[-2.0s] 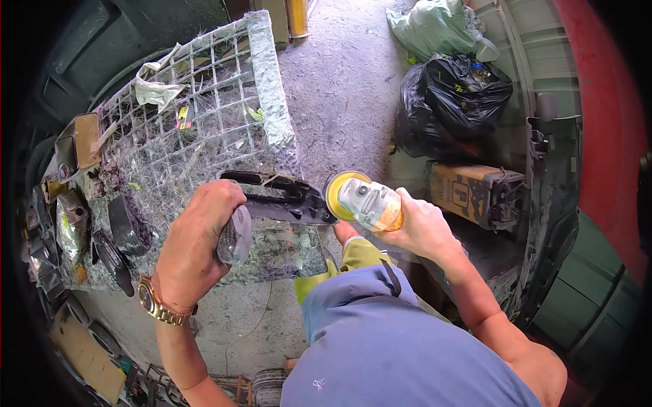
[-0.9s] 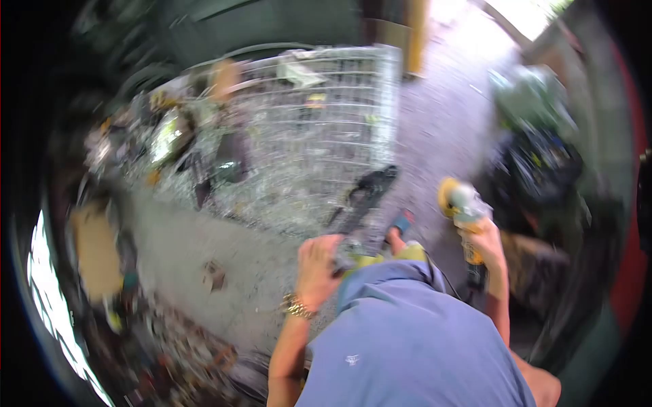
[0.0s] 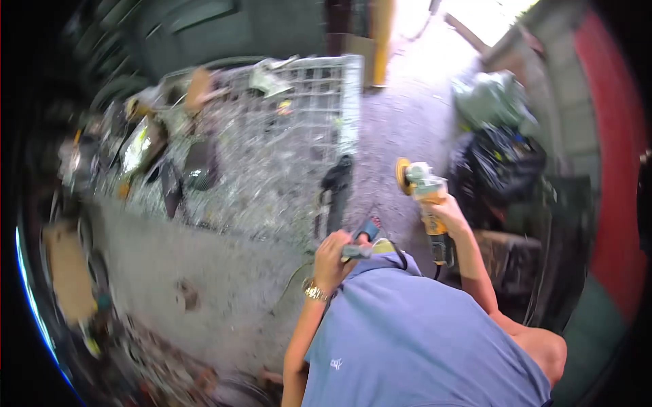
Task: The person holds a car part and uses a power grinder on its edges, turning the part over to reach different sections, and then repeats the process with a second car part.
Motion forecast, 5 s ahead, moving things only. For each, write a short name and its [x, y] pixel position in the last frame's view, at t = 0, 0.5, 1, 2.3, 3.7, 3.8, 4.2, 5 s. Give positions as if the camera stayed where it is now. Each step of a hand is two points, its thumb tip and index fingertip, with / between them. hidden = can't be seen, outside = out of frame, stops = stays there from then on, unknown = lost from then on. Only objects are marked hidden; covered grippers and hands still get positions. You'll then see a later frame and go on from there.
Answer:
yellow angle grinder: [429, 195] [408, 202] [401, 207] [400, 191] [402, 194] [398, 191] [399, 204] [398, 201]
black L-shaped car part: [332, 209] [346, 215] stops
left hand: [361, 254]/[351, 243] [365, 267]/[350, 263] [365, 270]/[355, 270] [361, 270]/[350, 270] [365, 268]/[353, 267] stops
right hand: [423, 207]/[421, 198] [404, 219]/[419, 209] [396, 224]/[414, 215] [395, 207]/[415, 199] [399, 212]/[417, 201] [396, 210]/[413, 199] [398, 221]/[413, 210] [398, 219]/[414, 206]

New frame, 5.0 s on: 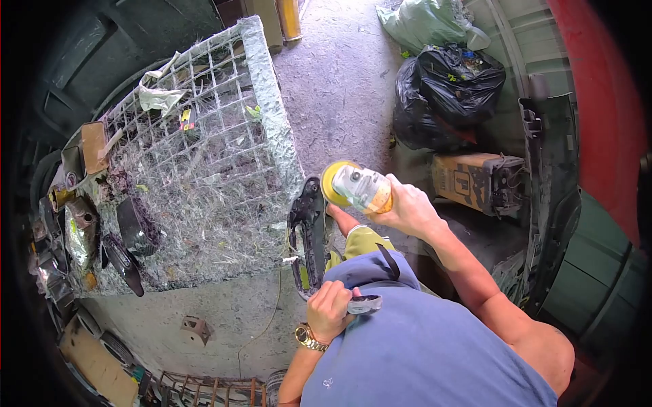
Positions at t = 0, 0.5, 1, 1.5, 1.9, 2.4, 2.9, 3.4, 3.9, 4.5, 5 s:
yellow angle grinder: [365, 189] [365, 197] [365, 201] [365, 198] [363, 211] [370, 196] [363, 173] [365, 191] [365, 203] [371, 204] [364, 205]
right hand: [372, 214]/[386, 189] [370, 223]/[386, 197] [375, 226]/[389, 200] [375, 226]/[390, 199] [375, 236]/[386, 209] [378, 222]/[394, 195] [369, 199]/[388, 175] [374, 216]/[387, 189] [376, 229]/[387, 200] [380, 231]/[394, 203] [377, 232]/[387, 202]

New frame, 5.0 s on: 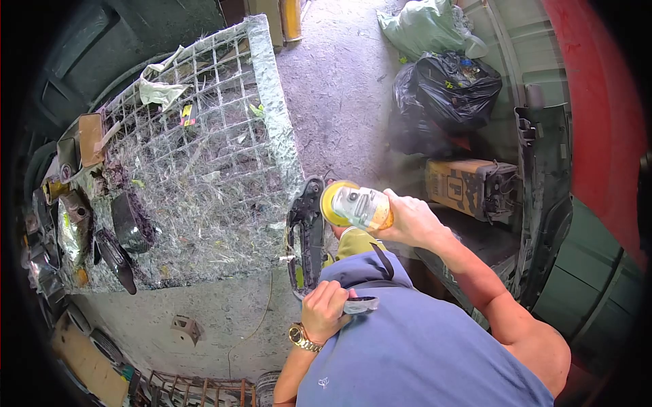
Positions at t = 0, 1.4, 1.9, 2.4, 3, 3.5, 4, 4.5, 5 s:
yellow angle grinder: [364, 207] [358, 205] [357, 207] [362, 185] [359, 183] [358, 205] [365, 189] [360, 179] [401, 156]
black L-shaped car part: [307, 239] [289, 225] [288, 226] [288, 225] [290, 227] [287, 229] [293, 224] [292, 226] [220, 215]
left hand: [354, 293]/[341, 300] [334, 287]/[335, 279] [333, 286]/[334, 280] [336, 286]/[334, 280] [339, 288]/[340, 281] [337, 283]/[339, 279] [335, 288]/[338, 280] [334, 285]/[335, 281] [292, 241]/[280, 229]
right hand: [376, 233]/[386, 204] [366, 231]/[377, 201] [365, 233]/[378, 204] [368, 211]/[385, 187] [366, 209]/[383, 185] [370, 231]/[380, 203] [371, 214]/[388, 189] [367, 206]/[383, 182] [390, 167]/[389, 154]

